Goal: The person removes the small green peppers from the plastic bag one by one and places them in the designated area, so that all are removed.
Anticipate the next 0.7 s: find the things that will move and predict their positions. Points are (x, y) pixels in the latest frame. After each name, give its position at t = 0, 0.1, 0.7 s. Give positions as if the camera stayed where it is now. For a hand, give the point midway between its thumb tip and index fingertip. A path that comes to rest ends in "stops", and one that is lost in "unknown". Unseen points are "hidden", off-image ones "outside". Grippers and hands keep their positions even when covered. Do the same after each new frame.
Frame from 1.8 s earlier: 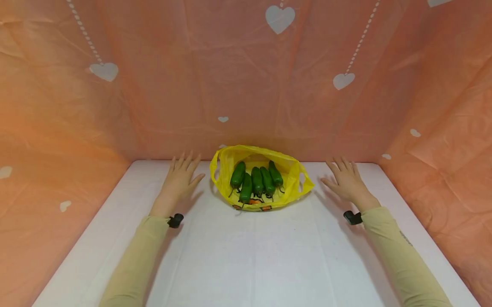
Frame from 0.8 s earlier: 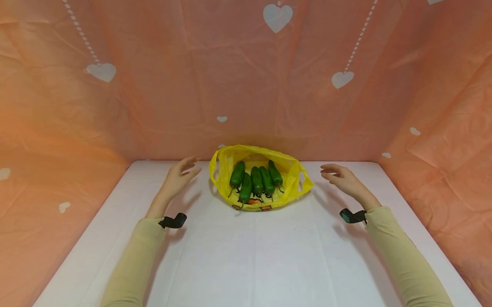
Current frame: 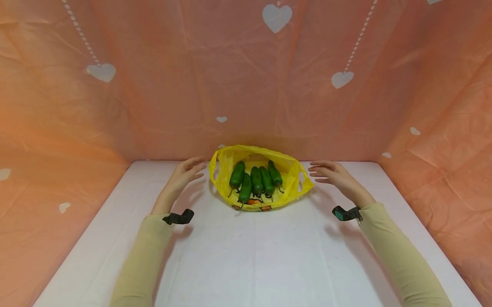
right hand: (310, 166) (307, 166) (288, 168)

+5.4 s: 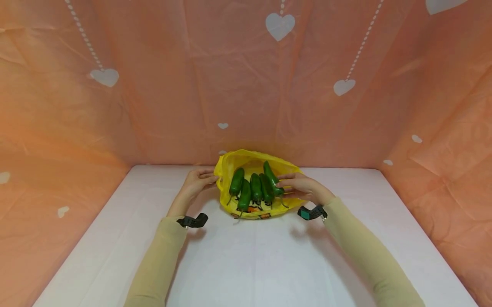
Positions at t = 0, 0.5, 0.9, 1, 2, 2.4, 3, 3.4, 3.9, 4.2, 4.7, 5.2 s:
small green pepper: (271, 178) (278, 180) (292, 181) (297, 183) (320, 184) (318, 181) (315, 179) (315, 178) (312, 179) (312, 179) (314, 179) (310, 173)
right hand: (274, 182) (281, 183) (295, 185) (299, 186) (320, 186) (318, 183) (316, 181) (316, 181) (316, 180) (317, 181) (318, 181) (327, 178)

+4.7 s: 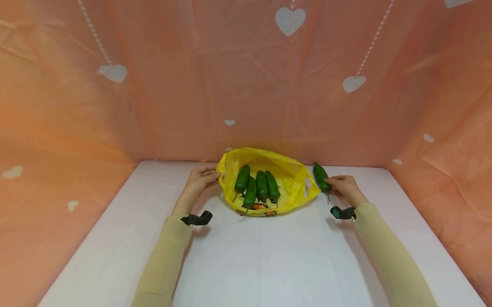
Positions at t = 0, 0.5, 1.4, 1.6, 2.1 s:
right hand: (324, 180) (334, 177) (301, 170) (293, 170) (282, 171)

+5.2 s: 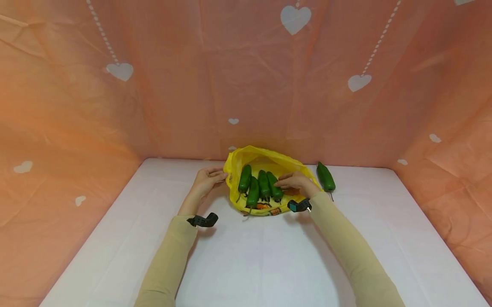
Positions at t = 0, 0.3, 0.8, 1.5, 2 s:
small green pepper: (274, 186) (274, 186) (274, 186) (275, 184) (275, 174)

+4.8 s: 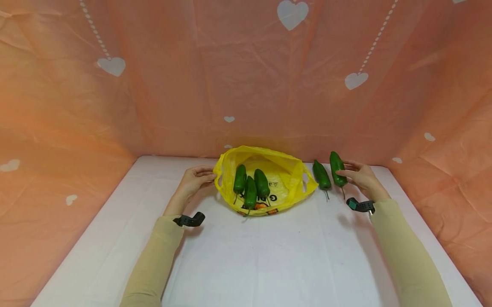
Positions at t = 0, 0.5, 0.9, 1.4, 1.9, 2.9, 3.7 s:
small green pepper: (337, 169) (337, 172) (337, 174) (335, 175) stops
right hand: (336, 165) (336, 168) (335, 170) (333, 171) (332, 172) (335, 170) (328, 158)

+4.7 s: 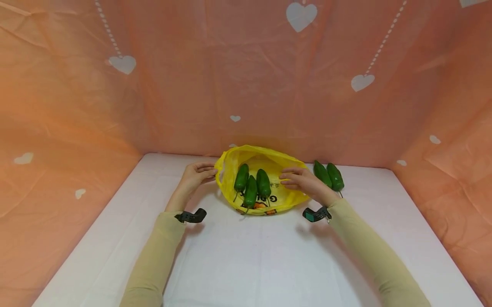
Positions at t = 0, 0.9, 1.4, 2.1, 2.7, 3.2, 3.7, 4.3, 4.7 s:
small green pepper: (263, 182) (263, 182) (263, 182) (264, 183) (263, 183) (264, 182) (263, 180) (271, 171) (285, 168)
right hand: (280, 175) (270, 174) (267, 175) (262, 178) (260, 180) (261, 180) (261, 177) (269, 168) (283, 166)

